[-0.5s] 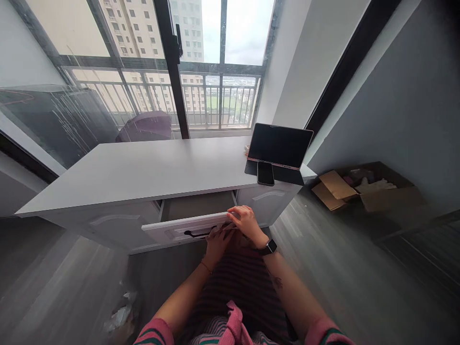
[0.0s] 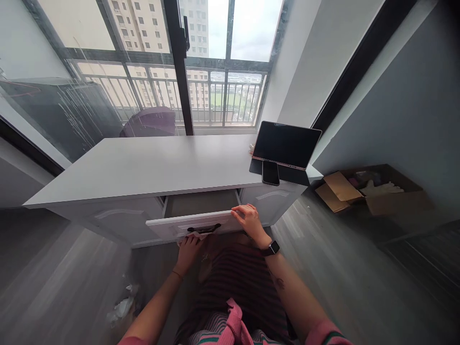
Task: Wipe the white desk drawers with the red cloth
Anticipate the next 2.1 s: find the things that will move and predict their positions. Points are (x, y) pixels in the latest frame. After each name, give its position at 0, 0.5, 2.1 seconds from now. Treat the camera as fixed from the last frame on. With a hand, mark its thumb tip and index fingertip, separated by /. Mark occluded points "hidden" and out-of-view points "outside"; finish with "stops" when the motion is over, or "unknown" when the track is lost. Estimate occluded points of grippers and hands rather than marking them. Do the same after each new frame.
red cloth: (193, 237) (160, 239) (166, 228)
left hand: (195, 243)/(206, 236) (159, 247)/(163, 237) (171, 237)/(166, 227)

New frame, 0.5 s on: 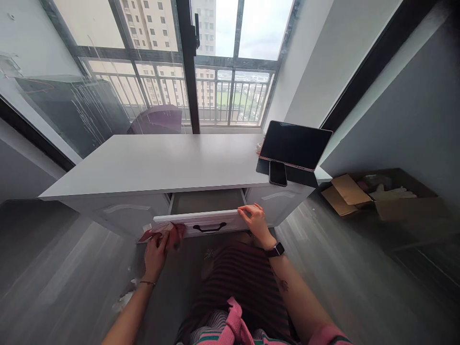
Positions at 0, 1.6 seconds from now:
red cloth: (165, 235) (172, 225)
left hand: (164, 243)/(168, 233) (177, 234)/(172, 223)

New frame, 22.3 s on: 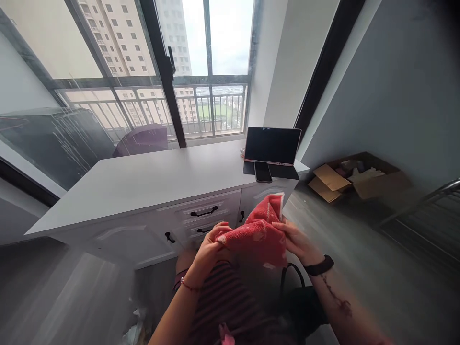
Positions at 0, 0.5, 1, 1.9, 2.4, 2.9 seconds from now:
red cloth: (259, 233) (249, 220) (249, 223) (224, 217) (214, 230) (216, 253)
left hand: (229, 243)/(232, 231) (231, 231)/(233, 231) (228, 235)/(231, 233) (197, 223)/(198, 216) (225, 241)/(218, 229) (205, 241)/(205, 237)
right hand: (269, 226)/(267, 214) (263, 188)/(261, 184) (265, 185)/(264, 175) (258, 191)/(257, 196) (219, 232)/(209, 231) (229, 239)/(219, 232)

